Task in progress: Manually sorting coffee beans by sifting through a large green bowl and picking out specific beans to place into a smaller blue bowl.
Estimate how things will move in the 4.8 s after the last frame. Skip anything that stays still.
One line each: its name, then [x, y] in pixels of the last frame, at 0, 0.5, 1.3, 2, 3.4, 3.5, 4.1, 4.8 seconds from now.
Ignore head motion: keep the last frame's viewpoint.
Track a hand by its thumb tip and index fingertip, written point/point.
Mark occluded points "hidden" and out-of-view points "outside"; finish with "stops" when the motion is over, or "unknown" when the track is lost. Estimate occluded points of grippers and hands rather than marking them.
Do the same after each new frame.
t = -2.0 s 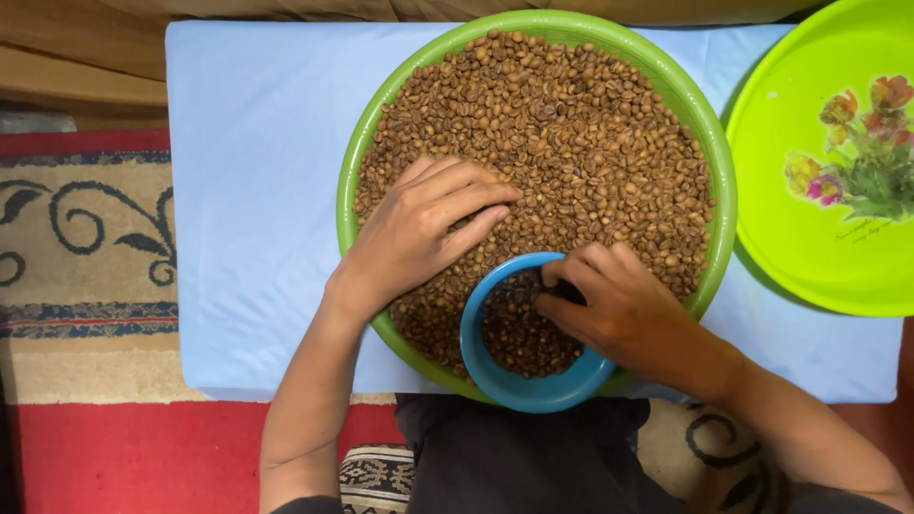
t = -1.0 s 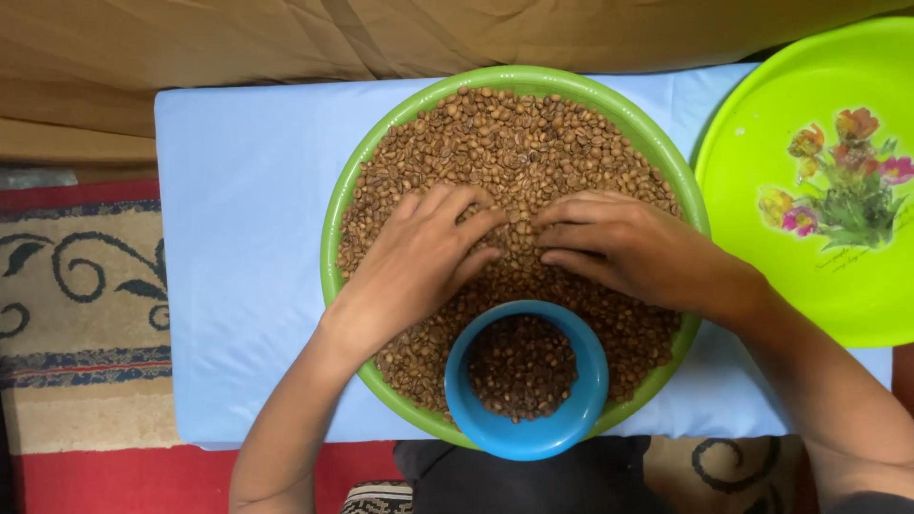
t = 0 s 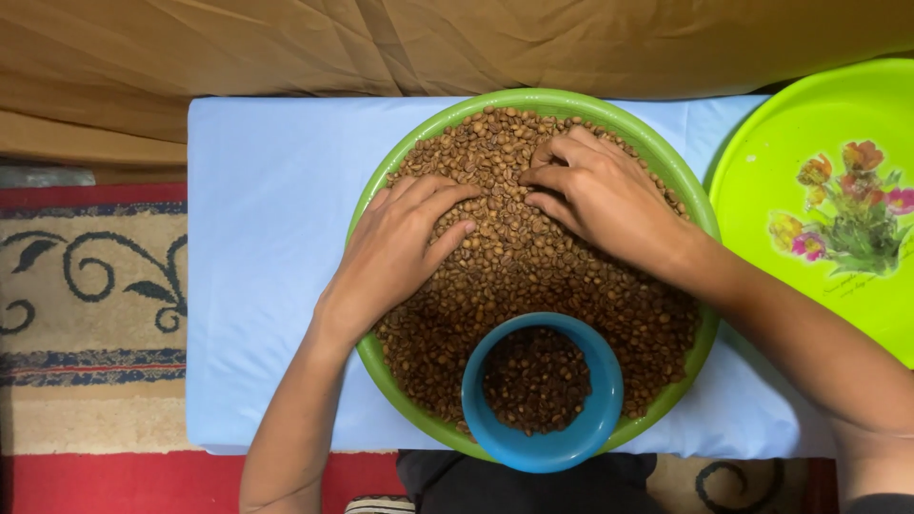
dark coffee bean: hidden hidden hidden hidden hidden hidden [540, 198] [553, 321]
left hand: [469, 227]/[472, 193] [472, 230]/[477, 201] [492, 230]/[498, 206] [515, 226]/[519, 206] [481, 246]/[492, 239] [481, 252]/[489, 243] [485, 257]/[487, 240] [493, 256]/[492, 225]
right hand: [532, 198]/[535, 183] [531, 198]/[534, 186] [543, 194]/[537, 179] [536, 359]/[537, 358] [544, 199]/[543, 191] [540, 196]/[541, 188] [552, 201]/[550, 195] [570, 326]/[552, 319]

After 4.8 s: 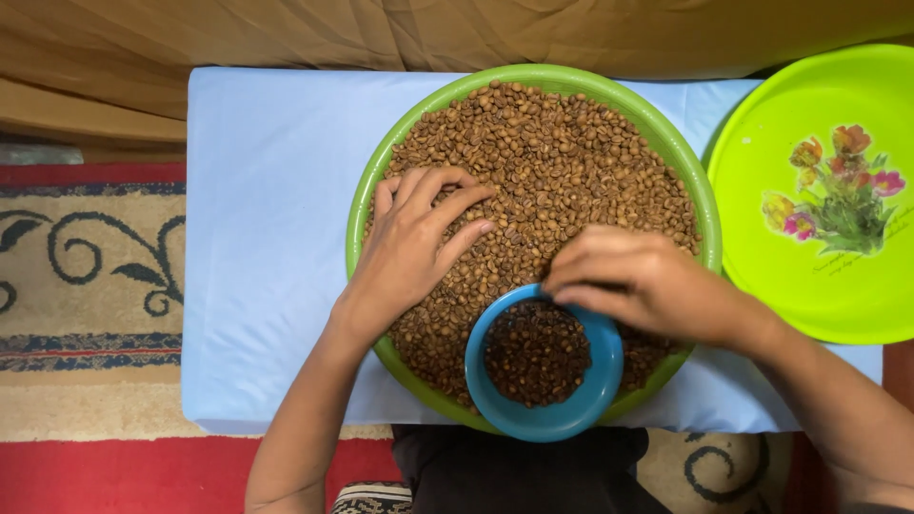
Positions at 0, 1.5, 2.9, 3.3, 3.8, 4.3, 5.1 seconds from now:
left hand: [488, 229]/[487, 198] [422, 202]/[434, 187] [465, 266]/[468, 255] [468, 265]/[471, 250] [468, 252]/[474, 228] [482, 235]/[484, 217] [472, 227]/[470, 222]
right hand: [564, 299]/[546, 293] [508, 164]/[514, 158] [531, 226]/[526, 215] [512, 218]/[512, 212] [531, 208]/[525, 201] [539, 344]/[545, 343] [606, 303]/[593, 285]

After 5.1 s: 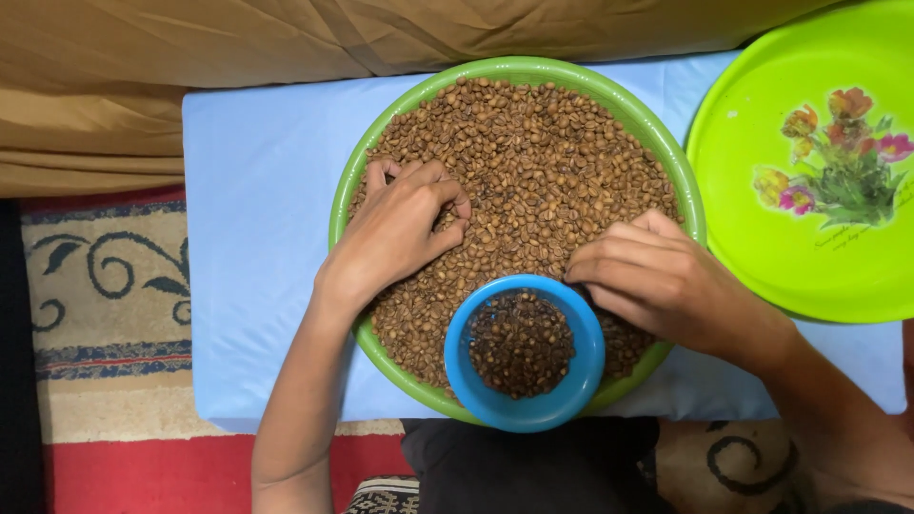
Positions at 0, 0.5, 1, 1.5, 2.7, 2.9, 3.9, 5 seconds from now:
dark coffee bean: hidden [478, 226] [522, 313] hidden hidden hidden hidden hidden
left hand: [455, 226]/[454, 221] [469, 232]/[473, 206] [511, 319]/[523, 305] [514, 337]/[530, 316] [467, 249]/[477, 160] [440, 265]/[455, 187] [473, 258]/[480, 234] [470, 196]/[475, 182]
right hand: [585, 295]/[571, 277] [577, 250]/[562, 233] [602, 226]/[595, 192] [591, 251]/[571, 225] [568, 238]/[502, 203] [590, 233]/[541, 217] [516, 221]/[517, 207] [526, 200]/[529, 177]

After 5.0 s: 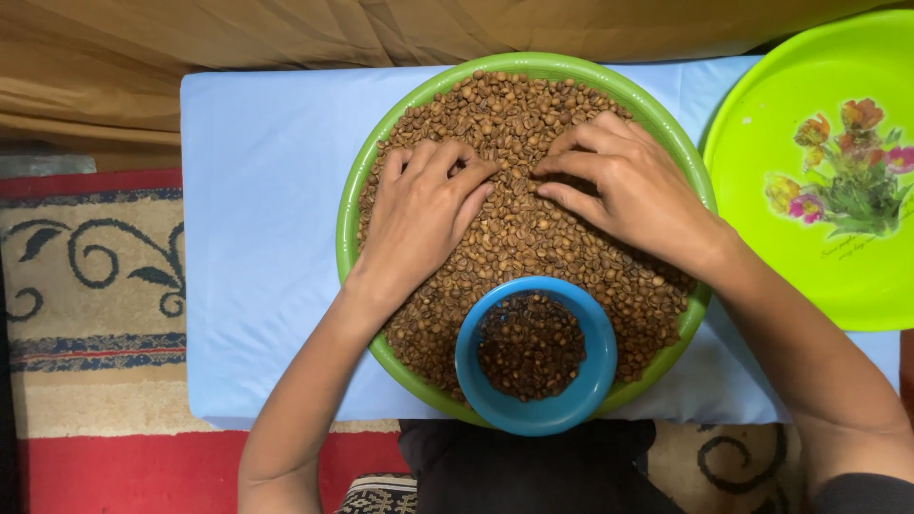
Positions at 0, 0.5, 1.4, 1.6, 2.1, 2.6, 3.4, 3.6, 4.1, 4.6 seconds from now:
left hand: [487, 188]/[492, 175] [481, 184]/[459, 132] [461, 200]/[441, 196] [426, 177]/[410, 148] [446, 174]/[443, 144] [473, 224]/[480, 203] [468, 219]/[469, 199] [465, 219]/[465, 214] [444, 208]/[443, 210] [446, 208]/[455, 200]
right hand: [544, 194]/[547, 171] [518, 172]/[518, 110] [512, 148]/[506, 115] [478, 150]/[472, 103] [465, 180]/[464, 143] [525, 218]/[522, 195] [518, 188]/[526, 176] [492, 178]/[498, 166] [477, 189]/[485, 179] [519, 206]/[506, 196]

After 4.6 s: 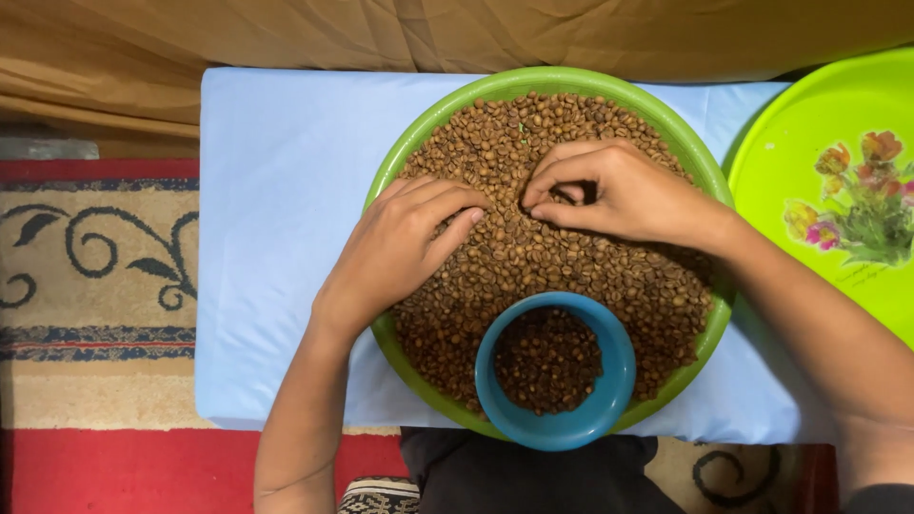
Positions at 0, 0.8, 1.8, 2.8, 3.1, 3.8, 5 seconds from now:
left hand: [476, 213]/[483, 205] [533, 251]/[533, 237] [628, 179]/[625, 168] [574, 310]/[566, 296] [528, 320]/[541, 316] [597, 318]/[595, 298] [554, 321]/[548, 320]
right hand: [545, 214]/[532, 204] [573, 348]/[573, 338] [655, 197]/[648, 185] [669, 277]/[658, 260] [656, 290]/[654, 274] [616, 317]/[624, 302] [608, 262]/[606, 252]

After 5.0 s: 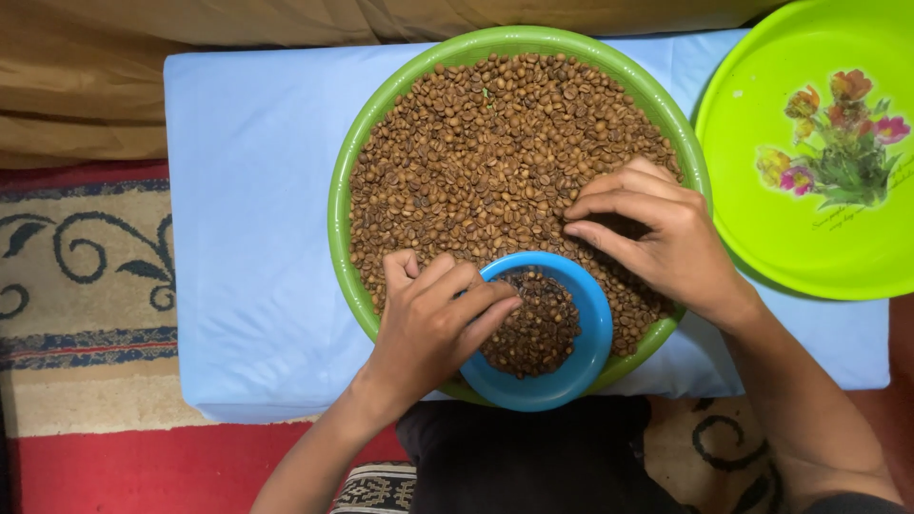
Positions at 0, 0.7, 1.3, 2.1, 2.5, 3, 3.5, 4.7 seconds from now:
left hand: [516, 293]/[510, 292] [512, 234]/[507, 208] [535, 224]/[529, 181] [455, 270]/[460, 247] [495, 251]/[477, 187] [453, 264]/[448, 231] [461, 294]/[446, 217] [486, 230]/[487, 196]
right hand: [572, 227]/[570, 217] [583, 217]/[584, 203] [571, 185]/[559, 168] [588, 237]/[577, 219] [501, 229]/[499, 165] [568, 248]/[551, 220] [588, 267]/[571, 233] [553, 199]/[544, 181]

